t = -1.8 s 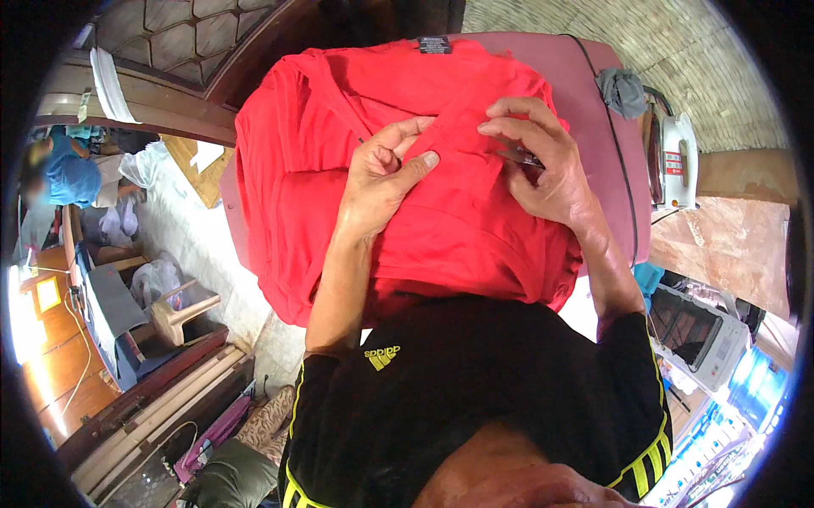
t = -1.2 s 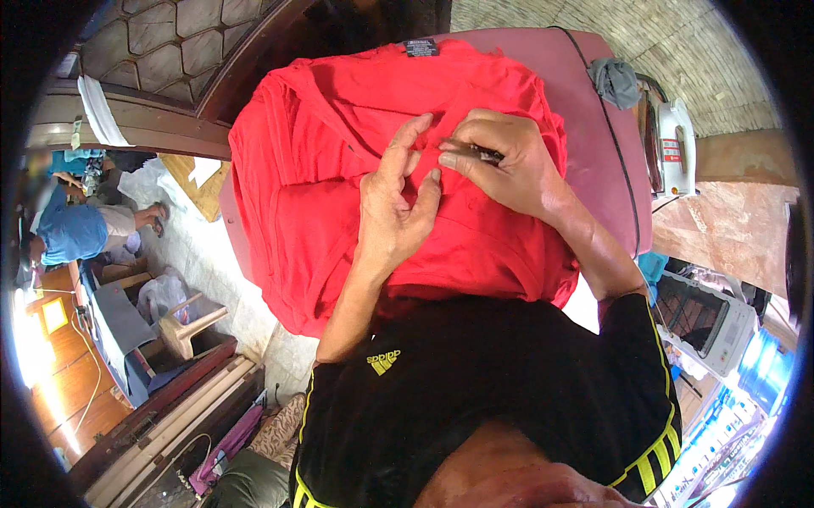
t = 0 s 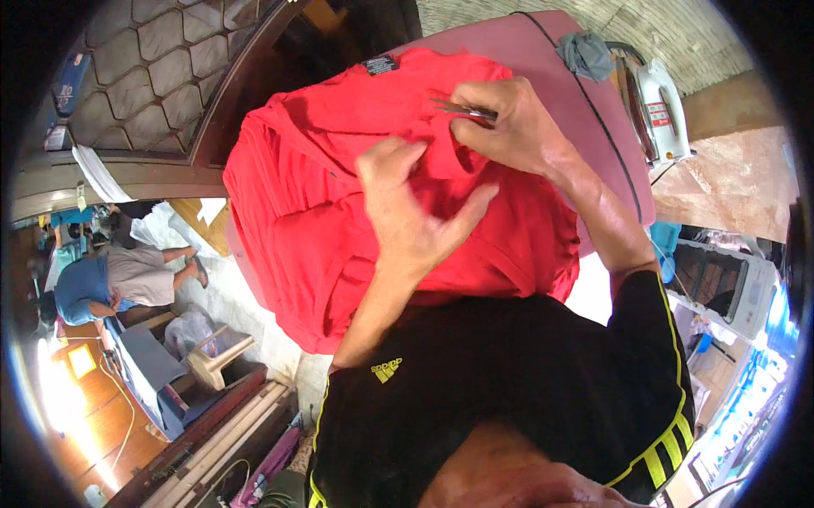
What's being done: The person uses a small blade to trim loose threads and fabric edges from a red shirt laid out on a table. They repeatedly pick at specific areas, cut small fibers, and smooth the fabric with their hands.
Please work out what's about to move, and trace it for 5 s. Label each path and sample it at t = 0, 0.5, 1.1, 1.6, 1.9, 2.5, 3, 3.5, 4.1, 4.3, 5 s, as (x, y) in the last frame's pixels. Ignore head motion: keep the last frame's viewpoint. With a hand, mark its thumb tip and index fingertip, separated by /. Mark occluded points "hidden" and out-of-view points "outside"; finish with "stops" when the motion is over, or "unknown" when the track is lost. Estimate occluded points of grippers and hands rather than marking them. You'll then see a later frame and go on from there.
small metal thread snips: (467, 112) (470, 96) (514, 157) (594, 206) (595, 206) (483, 288) (487, 276) (470, 300) (327, 221) (327, 221) (442, 247)
red shirt: (426, 210) (415, 202) (415, 220) (409, 212) (408, 211) (398, 231) (397, 231) (386, 255) (366, 262) (367, 260) (381, 249)
left hand: (474, 176)/(418, 136) (412, 138)/(428, 126) (448, 166)/(440, 158) (379, 210)/(380, 194) (361, 265)/(361, 252) (270, 265)/(274, 245) (300, 204)/(312, 176) (284, 309)/(274, 292) (301, 278)/(281, 285) (295, 285)/(283, 289) (264, 290)/(245, 288)
right hand: (465, 126)/(463, 115) (455, 111)/(471, 121) (484, 159)/(485, 129) (543, 219)/(549, 154) (555, 208)/(559, 185) (489, 288)/(490, 275) (491, 286)/(482, 272) (469, 290)/(456, 283) (317, 241)/(330, 237) (317, 240)/(328, 235) (438, 257)/(429, 249)

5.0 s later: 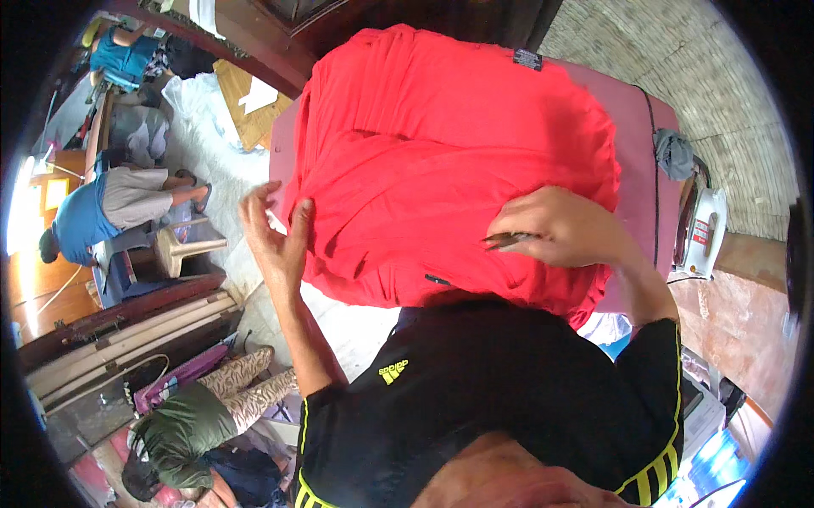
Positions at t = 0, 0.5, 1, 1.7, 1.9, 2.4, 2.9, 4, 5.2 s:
small metal thread snips: (511, 239) (563, 159) (589, 171) (608, 130) (617, 126) (622, 219) (578, 266) (558, 273) (560, 238)
red shirt: (420, 216) (439, 226) (439, 226) (439, 226) (439, 226) hidden hidden hidden hidden
red shirt: (471, 95) (471, 95) (510, 126) (508, 139) (517, 147) (521, 204) (474, 202) (472, 210) (468, 208)
left hand: (297, 196)/(278, 184) (426, 93)/(426, 82) (515, 75)/(522, 67) (575, 107)/(562, 89) (585, 95)/(577, 84) (540, 190)/(583, 127) (533, 257)/(545, 247) (509, 251)/(512, 252) (510, 262)/(495, 242)
right hand: (504, 246)/(497, 235) (547, 158)/(555, 150) (573, 161)/(579, 160) (595, 122)/(611, 114) (598, 119)/(607, 114) (601, 215)/(609, 199) (559, 268)/(577, 234) (554, 285)/(564, 268) (551, 247)/(553, 225)

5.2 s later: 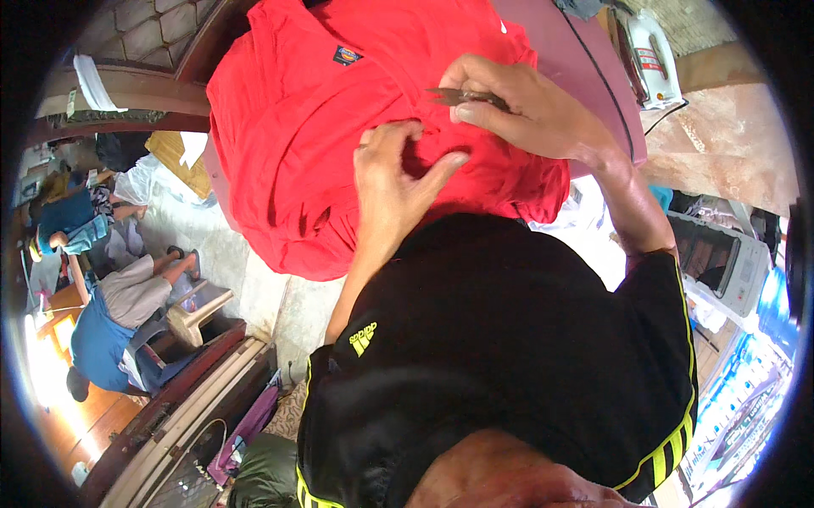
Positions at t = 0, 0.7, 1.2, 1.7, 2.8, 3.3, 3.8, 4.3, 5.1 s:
small metal thread snips: (467, 98) (435, 127) (446, 115) (486, 79) (419, 127) (443, 76) (459, 102) (434, 125) (462, 89)
left hand: (445, 154)/(417, 141) (410, 143)/(410, 140) (384, 238)/(386, 236) (447, 127)/(430, 96) (388, 136)/(389, 139) (401, 172)/(387, 134) (419, 132)/(430, 121) (397, 138)/(394, 139) (441, 151)/(422, 133)
right hand: (462, 110)/(455, 91) (453, 136)/(446, 120) (460, 125)/(453, 107) (471, 90)/(471, 73) (434, 135)/(436, 122) (448, 90)/(421, 59) (459, 106)/(447, 84) (445, 132)/(449, 116) (465, 99)/(465, 85)

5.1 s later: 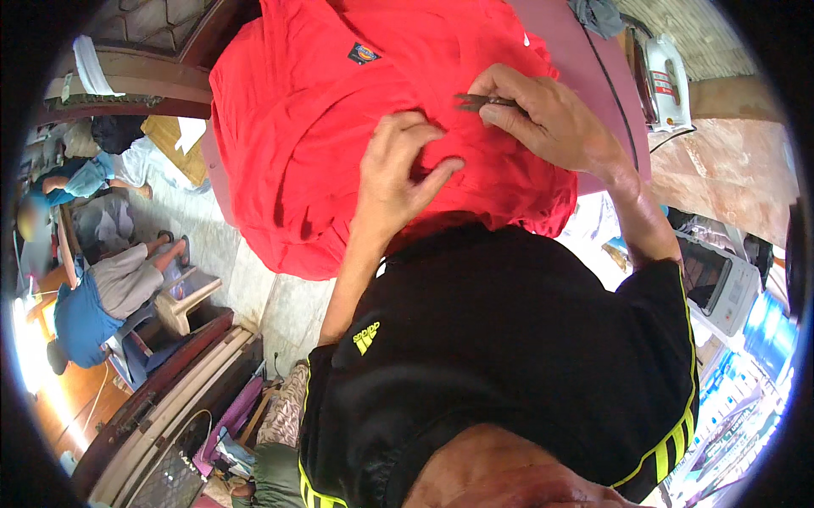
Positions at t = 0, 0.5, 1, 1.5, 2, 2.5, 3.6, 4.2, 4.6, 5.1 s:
small metal thread snips: (483, 102) (497, 109) (517, 107) (504, 103) (501, 125) (463, 146) (483, 102) (479, 87) (454, 81) (457, 85)
red shirt: (375, 121) (377, 116) (390, 122) (386, 132) (380, 122) (385, 123) (416, 136) (405, 143) (404, 151) (414, 153)
left hand: (453, 161)/(437, 142) (418, 135)/(421, 116) (424, 114)/(429, 103) (443, 132)/(457, 113) (425, 148)/(428, 144) (430, 157)/(433, 154) (437, 96)/(435, 89) (434, 88)/(434, 80) (439, 94)/(442, 86) (445, 103)/(441, 87)
right hand: (485, 112)/(486, 97) (492, 128)/(486, 98) (504, 121)/(498, 99) (491, 131)/(487, 100) (489, 144)/(489, 109) (473, 154)/(480, 139) (497, 99)/(486, 86) (475, 108)/(482, 79) (465, 93)/(469, 73) (468, 92)/(471, 77)

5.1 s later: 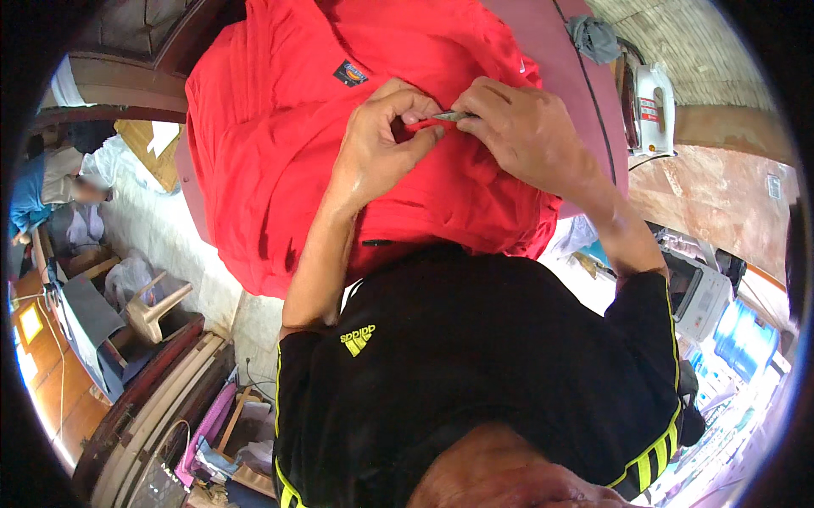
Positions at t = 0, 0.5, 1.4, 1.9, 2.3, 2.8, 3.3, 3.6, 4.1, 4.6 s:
small metal thread snips: (452, 117) (485, 157) (472, 133) (483, 132) (490, 113) (462, 109) (464, 114) (495, 115) (492, 137) (510, 136)
red shirt: (401, 184) (419, 178) (422, 188) (430, 190) (433, 180) (428, 179) (428, 182) (429, 181) (433, 169) (434, 162)
left hand: (436, 133)/(433, 116) (416, 143)/(420, 138) (418, 133)/(417, 131) (431, 145)/(433, 132) (440, 134)/(437, 121) (443, 136)/(439, 123) (443, 134)/(438, 121) (445, 137)/(439, 125) (413, 122)/(429, 116) (435, 108)/(451, 98)
right hand: (462, 125)/(467, 110) (497, 143)/(483, 132) (481, 142)/(482, 124) (468, 150)/(473, 116) (465, 118)/(466, 107) (474, 117)/(468, 104) (472, 121)/(469, 112) (485, 134)/(484, 115) (504, 128)/(491, 113) (506, 133)/(497, 113)

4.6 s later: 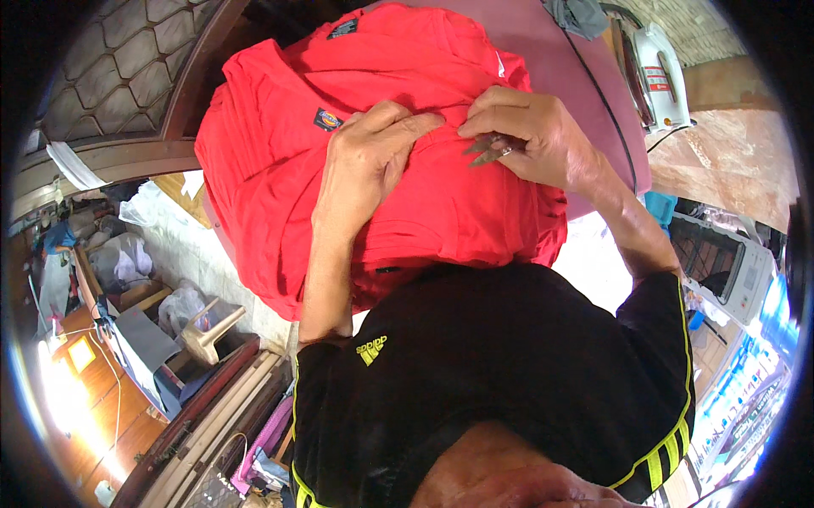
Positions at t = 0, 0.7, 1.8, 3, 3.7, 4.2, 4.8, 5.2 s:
small metal thread snips: (492, 149) (441, 136) (434, 128) (465, 102) (481, 78) (471, 101) (456, 66) (453, 38)
red shirt: (420, 190) (410, 203) (408, 199) (395, 185) (389, 163) (396, 166) (426, 175) (400, 155)
left hand: (412, 135)/(425, 123) (410, 134)/(408, 132) (404, 132)/(401, 130) (397, 202)/(364, 157) (386, 98)/(393, 73) (377, 95)/(368, 72) (426, 113)/(407, 90) (398, 98)/(419, 76)
right hand: (490, 144)/(471, 128) (452, 147)/(455, 122) (445, 137)/(454, 116) (461, 113)/(454, 100) (452, 102)/(442, 77) (467, 111)/(442, 89) (457, 80)/(446, 70) (439, 45)/(426, 38)

